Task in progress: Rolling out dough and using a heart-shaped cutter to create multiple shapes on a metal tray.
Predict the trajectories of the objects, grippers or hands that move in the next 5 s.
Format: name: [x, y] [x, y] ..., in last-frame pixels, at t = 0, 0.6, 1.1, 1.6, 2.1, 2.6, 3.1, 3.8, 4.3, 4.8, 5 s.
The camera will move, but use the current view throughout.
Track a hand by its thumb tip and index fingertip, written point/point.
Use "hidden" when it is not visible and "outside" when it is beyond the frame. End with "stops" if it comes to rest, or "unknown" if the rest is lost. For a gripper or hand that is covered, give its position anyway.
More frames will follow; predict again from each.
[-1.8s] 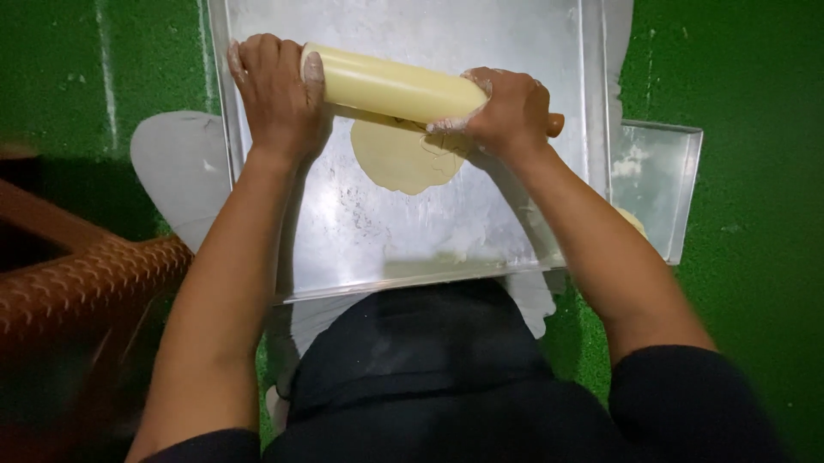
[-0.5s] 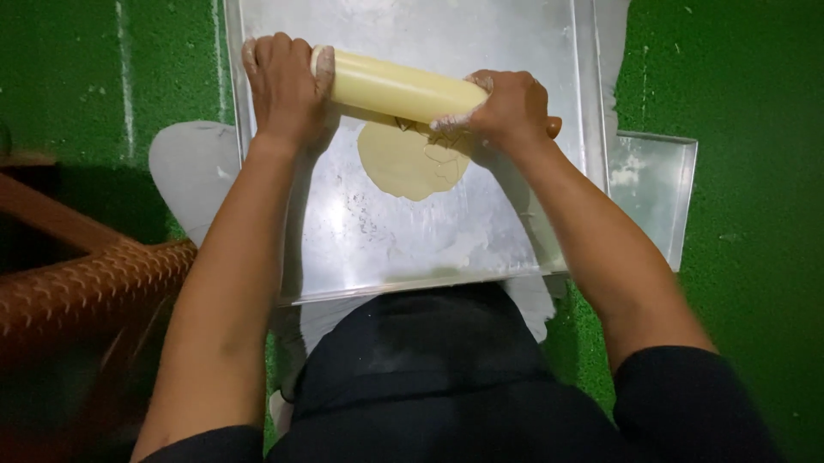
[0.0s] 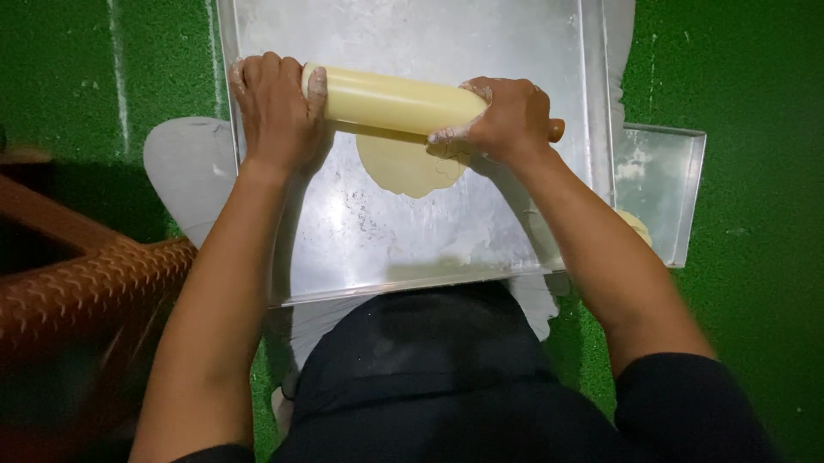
pale yellow rolling pin with wooden handles: [402, 104] [403, 97] [456, 44] [622, 99] [611, 104] [602, 106] [598, 108] stops
metal heart-shaped cookie cutter: [404, 123] [404, 123] [404, 123] [402, 115] [402, 152] [412, 152] stops
left hand: [316, 70]/[302, 82] [313, 61]/[303, 73] [377, 107]/[369, 78] [402, 131]/[398, 107] [405, 165]/[398, 143] [420, 162]/[403, 147] [417, 161]/[400, 152] [418, 164]/[400, 153] [416, 169]/[411, 143] stops
right hand: [440, 141]/[463, 101] [443, 134]/[466, 97] [495, 102]/[513, 84] [635, 171]/[586, 136] [639, 154]/[563, 154] [627, 157]/[563, 151] [626, 159]/[565, 147] [627, 155]/[566, 146] [629, 154]/[568, 142] [619, 157]/[569, 140] [610, 165]/[571, 137]

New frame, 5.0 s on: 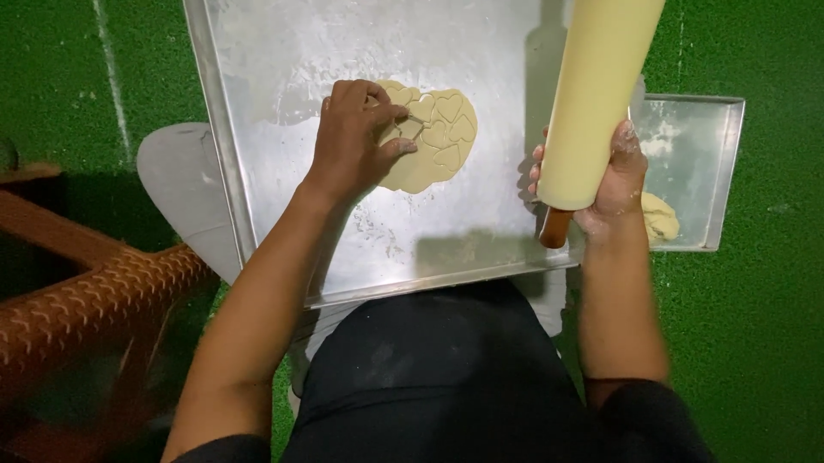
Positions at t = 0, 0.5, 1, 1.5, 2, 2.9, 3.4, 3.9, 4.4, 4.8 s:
pale yellow rolling pin with wooden handles: [600, 77] [590, 67] [434, 70] [423, 113] [421, 109] [416, 120] [410, 117] [410, 119] [411, 117] [411, 101]
left hand: [413, 147]/[407, 116] [365, 91]/[331, 23] outside/[307, 16] [303, 44]/[294, 90] [299, 51]/[293, 89] [294, 80]/[295, 117] [284, 74]/[289, 123] [287, 73]/[288, 116] [286, 71]/[288, 112] [284, 42]/[284, 78]
right hand: [615, 136]/[574, 106] [611, 119]/[563, 118] [487, 131]/[517, 90] [470, 149]/[500, 98] [462, 143]/[489, 93] [462, 149]/[481, 100] [458, 146]/[475, 97] [458, 150]/[479, 97] [460, 150]/[480, 99] [461, 132]/[481, 84]

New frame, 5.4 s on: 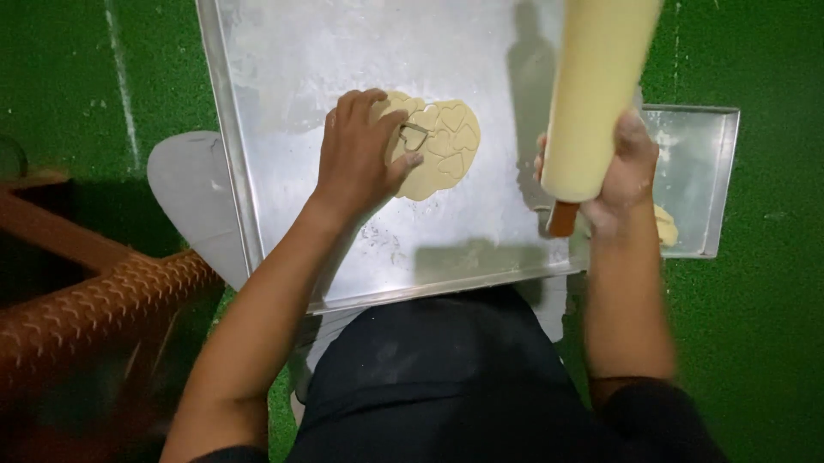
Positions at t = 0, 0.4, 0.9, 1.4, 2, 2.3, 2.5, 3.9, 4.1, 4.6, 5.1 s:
pale yellow rolling pin with wooden handles: [600, 71] [625, 86] [616, 87] [610, 83] [605, 79] [605, 84] [604, 83] [599, 89] stops
metal heart-shaped cookie cutter: [413, 136] [411, 126] [415, 157] [425, 162] stops
left hand: [416, 152]/[405, 118] [414, 138]/[407, 112] [400, 170]/[419, 141] [425, 174]/[419, 149] [421, 179]/[423, 149] [424, 180]/[421, 144] [424, 178]/[420, 146] [442, 173]/[409, 146] [436, 174]/[417, 153] [424, 176]/[426, 120] [426, 174]/[425, 118]
right hand: [630, 108]/[579, 108] [653, 144]/[584, 134] [644, 143]/[578, 132] [636, 140]/[572, 134] [632, 138]/[568, 136] [631, 141]/[566, 137] [632, 142]/[564, 137] [628, 138]/[562, 136] stops

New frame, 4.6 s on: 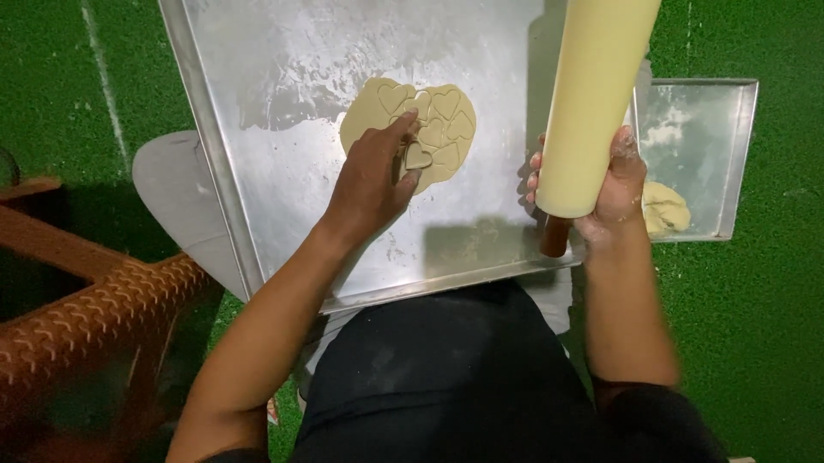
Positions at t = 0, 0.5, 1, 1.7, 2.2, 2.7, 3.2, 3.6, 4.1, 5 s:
pale yellow rolling pin with wooden handles: [596, 80] [595, 80] [596, 82] [593, 82] [595, 82] [594, 75] [612, 56] [603, 55] stops
metal heart-shaped cookie cutter: [418, 157] [420, 157] [420, 158] [420, 160] [422, 158] [422, 157] [434, 152] stops
left hand: [415, 175]/[415, 118] [418, 173]/[414, 115] [419, 173]/[415, 115] [430, 176]/[416, 127] [429, 173]/[419, 148] [442, 184]/[401, 103] [444, 177]/[442, 147] [439, 162]/[440, 140] [438, 168]/[424, 126] [429, 161]/[422, 134]
right hand: [627, 132]/[559, 131] [629, 127]/[558, 132] [630, 131]/[558, 132] [630, 128]/[560, 130] [630, 130]/[560, 130] [629, 123]/[557, 130] [643, 107]/[569, 115] [638, 109]/[567, 109] [635, 111]/[574, 101] [637, 109]/[566, 108]

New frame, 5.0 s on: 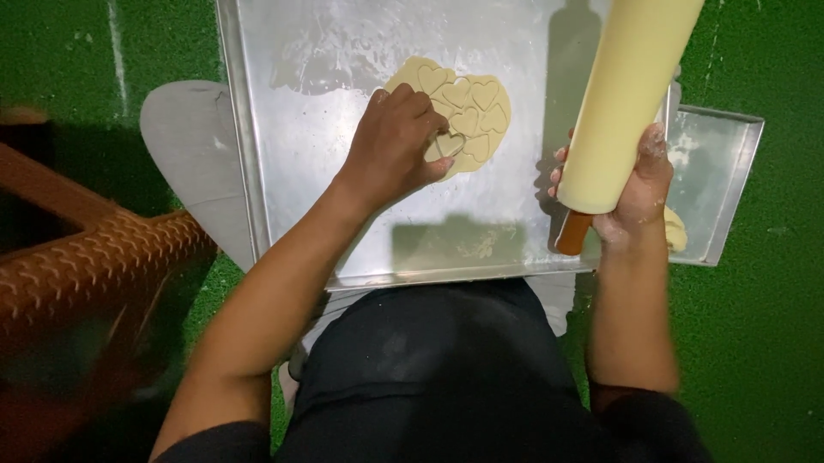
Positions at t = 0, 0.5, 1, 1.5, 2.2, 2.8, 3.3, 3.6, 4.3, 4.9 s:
pale yellow rolling pin with wooden handles: [628, 77] [628, 78] [604, 70] [452, 130] [440, 121] [436, 138] [437, 138] [434, 135] [524, 53] [636, 68]
left hand: [445, 159]/[443, 130] [445, 157]/[441, 134] [362, 51]/[349, 9] [364, 49]/[358, 66] [340, 62]/[339, 84] [333, 88]/[334, 111] [332, 88]/[331, 113] [327, 87]/[330, 115] [410, 106]/[404, 69] [442, 147]/[432, 121]
right hand: [662, 130]/[587, 121] [657, 128]/[594, 115] [621, 125]/[588, 127] [489, 184]/[524, 135] [474, 168]/[510, 119] [470, 181]/[507, 131] [469, 182]/[513, 128] [469, 179]/[511, 124] [556, 123]/[580, 88] [668, 106]/[602, 103]

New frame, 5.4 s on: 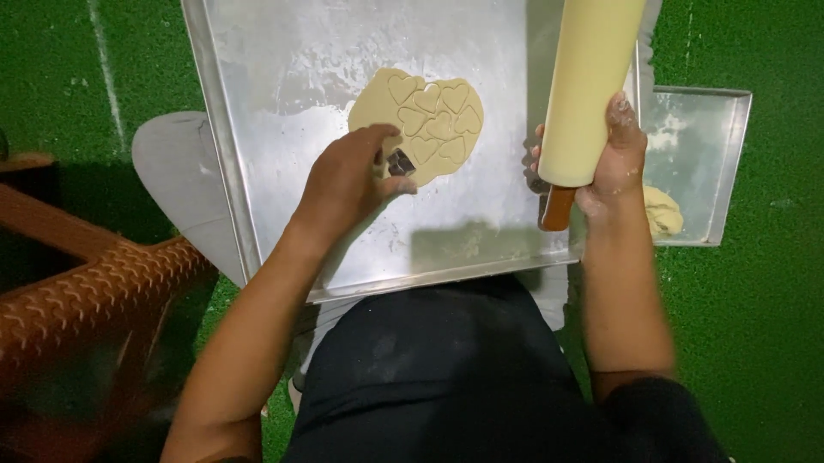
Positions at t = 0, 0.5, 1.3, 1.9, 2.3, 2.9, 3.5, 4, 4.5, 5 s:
metal heart-shaped cookie cutter: [399, 162] [404, 163] [392, 161] [384, 143] [380, 104] [371, 101] [377, 92] stops
left hand: [406, 185]/[395, 134] [399, 181]/[400, 155] [376, 177]/[384, 153] [386, 162]/[375, 130] [362, 115]/[358, 87] [377, 123]/[370, 77] [369, 109]/[360, 91] [376, 111]/[359, 80] [365, 104]/[357, 98] [375, 106]/[372, 97]

